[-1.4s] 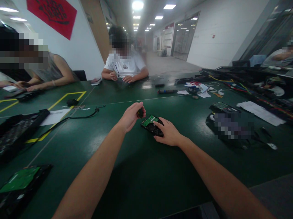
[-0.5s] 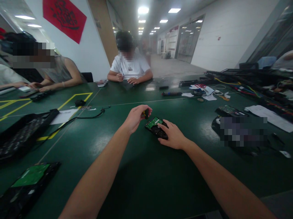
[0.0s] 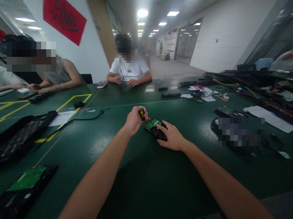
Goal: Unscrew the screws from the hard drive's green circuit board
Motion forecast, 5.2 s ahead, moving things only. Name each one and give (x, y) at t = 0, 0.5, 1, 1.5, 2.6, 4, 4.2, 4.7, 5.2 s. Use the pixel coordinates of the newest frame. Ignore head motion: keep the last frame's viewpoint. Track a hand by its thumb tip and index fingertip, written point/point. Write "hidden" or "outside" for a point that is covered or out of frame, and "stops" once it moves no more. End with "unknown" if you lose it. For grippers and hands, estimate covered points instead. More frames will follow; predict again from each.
left hand: (143, 106)/(146, 110) (145, 104)/(146, 107) (146, 103)/(149, 109) (146, 104)/(147, 108) (150, 106)/(151, 114) (151, 107)/(151, 112) (151, 108)/(152, 112) (147, 106)/(150, 109) (144, 106)/(146, 108)

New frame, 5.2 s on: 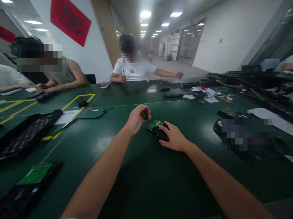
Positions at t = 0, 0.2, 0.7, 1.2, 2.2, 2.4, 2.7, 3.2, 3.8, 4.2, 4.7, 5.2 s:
black and yellow screwdriver: (145, 115) (147, 116) (148, 117) (146, 115) (149, 117) (152, 118) (149, 117) stops
left hand: (146, 106)/(148, 109) (149, 108)/(148, 110) (151, 109)/(151, 111) (147, 107)/(148, 109) (154, 106)/(151, 112) (156, 106)/(154, 113) (151, 104)/(150, 111) (152, 105)/(150, 111) (151, 103)/(152, 110) (152, 105)/(150, 108) (151, 105)/(152, 108) (153, 104)/(151, 111)

